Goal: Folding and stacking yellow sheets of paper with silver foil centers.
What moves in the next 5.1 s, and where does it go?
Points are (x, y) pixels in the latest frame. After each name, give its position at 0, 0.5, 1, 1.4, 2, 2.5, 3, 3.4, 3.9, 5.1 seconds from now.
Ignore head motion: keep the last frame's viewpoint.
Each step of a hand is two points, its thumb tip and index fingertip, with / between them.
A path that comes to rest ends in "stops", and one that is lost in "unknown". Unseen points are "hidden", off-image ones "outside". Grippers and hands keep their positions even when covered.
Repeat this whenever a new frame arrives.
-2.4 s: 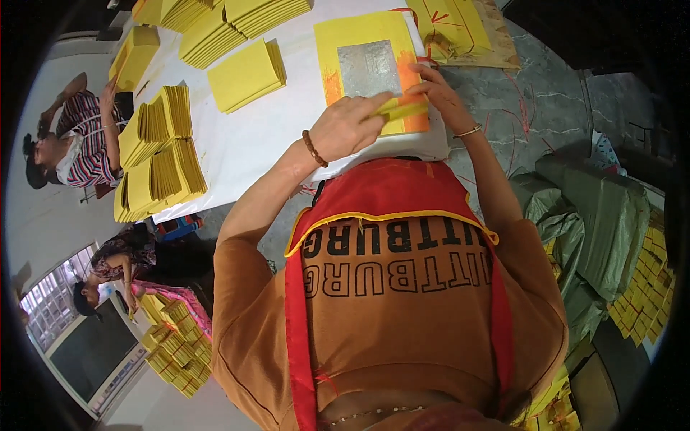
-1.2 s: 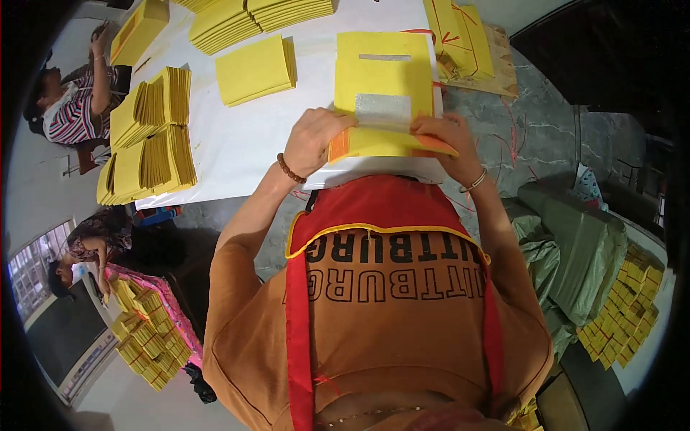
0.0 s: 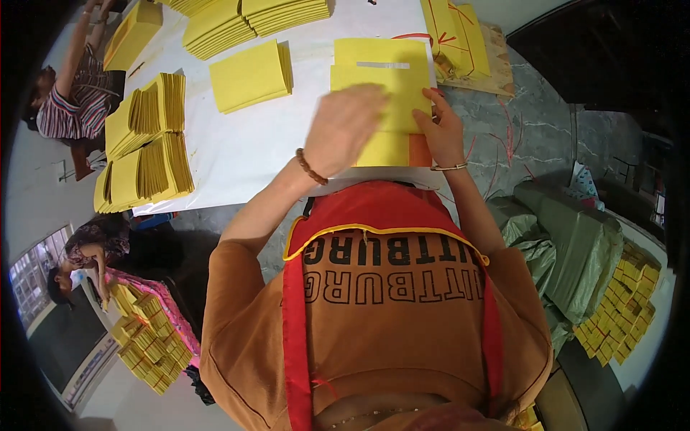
yellow paper sheets with silver foil center: (385, 101) (380, 100) (381, 99) (366, 95) (254, 77) (252, 76) (244, 73) stops
yellow paper sheets with silver foil center: (383, 56) (383, 56) (383, 56) (383, 56) (383, 56) (383, 56) (382, 97) (383, 99) (383, 93) (385, 93)
left hand: (378, 123)/(377, 92) (393, 154)/(399, 116) (385, 135)/(392, 102) (364, 107)/(382, 81) (254, 93)/(265, 69) (256, 101)/(270, 68) (377, 162)/(391, 133) (381, 151)/(381, 143) (374, 135)/(373, 134) (371, 131)/(371, 134)
right hand: (415, 112)/(423, 92) (387, 144)/(398, 107) (397, 140)/(405, 107) (454, 102)/(457, 80) (437, 116)/(432, 102) (422, 128)/(421, 114) (417, 125)/(415, 111) (424, 120)/(415, 113) (425, 116)/(414, 111) (428, 125)/(421, 110)

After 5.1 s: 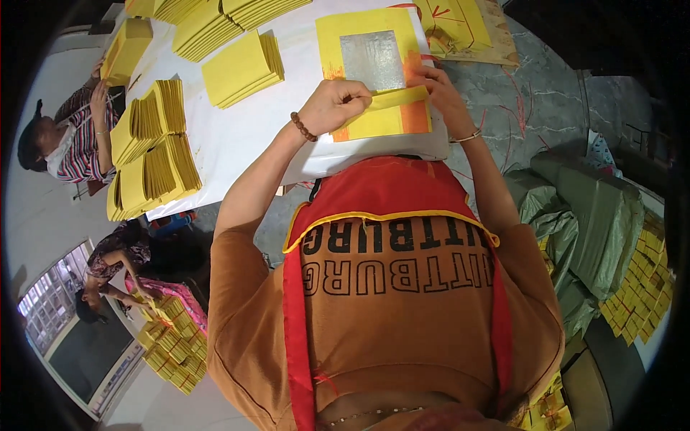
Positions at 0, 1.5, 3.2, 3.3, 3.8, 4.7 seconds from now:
yellow paper sheets with silver foil center: (373, 64) (374, 79) (367, 77) (367, 78) (368, 76) (229, 67)
left hand: (365, 103)/(366, 106) (339, 87)/(339, 88) (394, 99)/(388, 64) (395, 104)/(391, 65) (392, 112)/(391, 74) (235, 78)/(241, 52)
right hand: (424, 91)/(415, 77) (410, 85)/(413, 69) (409, 76)/(413, 74) (407, 81)/(415, 72) (391, 109)/(400, 77) (448, 71)/(431, 61)

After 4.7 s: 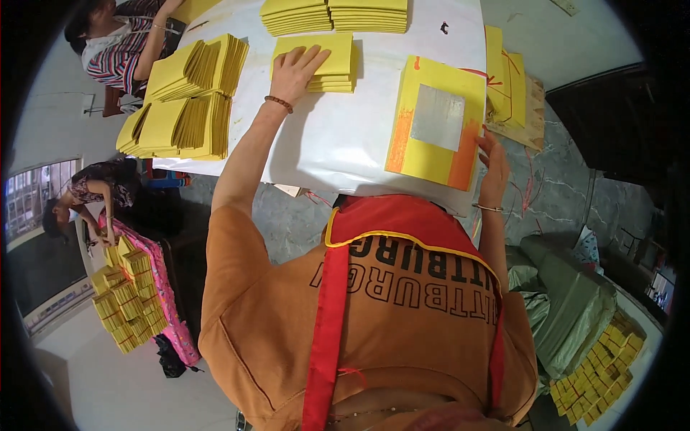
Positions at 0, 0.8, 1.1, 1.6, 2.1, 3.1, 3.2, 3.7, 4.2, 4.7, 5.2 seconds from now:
yellow paper sheets with silver foil center: (437, 120) (437, 120) (437, 120) (436, 119) (437, 116) (436, 130) (433, 140) (441, 121) stops
left hand: (307, 69)/(326, 49) (327, 79)/(330, 63) (346, 70)/(347, 60) (425, 177)/(438, 156) (433, 155)/(428, 152) (396, 141)/(420, 138) (393, 156)/(415, 154) (409, 122)/(405, 117) (408, 117)/(399, 120) (444, 124)/(447, 96) (444, 148)/(453, 116)
right hand: (498, 145)/(485, 132) (475, 151)/(478, 140) (461, 158)/(466, 143) (468, 154)/(461, 145) (474, 149)/(462, 143) (459, 163)/(460, 146) (450, 182)/(447, 162) (467, 136)/(471, 123) (458, 138)/(468, 122) (459, 137)/(470, 121) (439, 145)/(456, 118)

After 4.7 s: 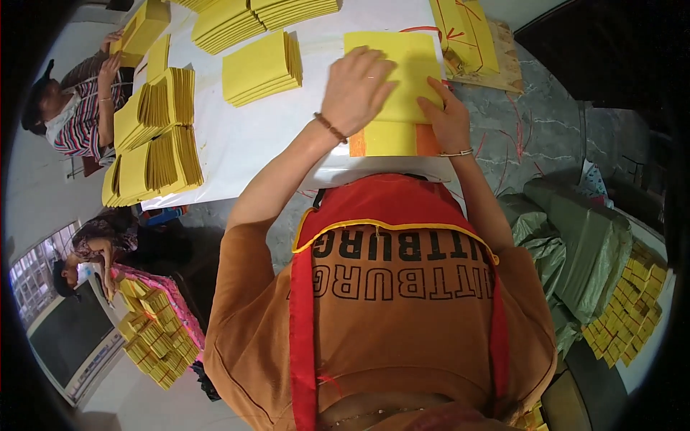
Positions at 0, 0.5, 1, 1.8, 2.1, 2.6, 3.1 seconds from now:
yellow paper sheets with silver foil center: (392, 86) (393, 89) (392, 89) (253, 53) (255, 62) (259, 67) (250, 67)
left hand: (397, 92)/(392, 62) (408, 115)/(409, 80) (396, 126)/(399, 87) (245, 72)/(261, 43) (245, 79)/(263, 53) (258, 94)/(272, 62) (298, 90)/(300, 58)
right hand: (420, 100)/(429, 80) (398, 115)/(408, 82) (398, 112)/(409, 83) (457, 100)/(458, 83) (451, 105)/(448, 91) (440, 105)/(440, 94) (431, 114)/(433, 101)

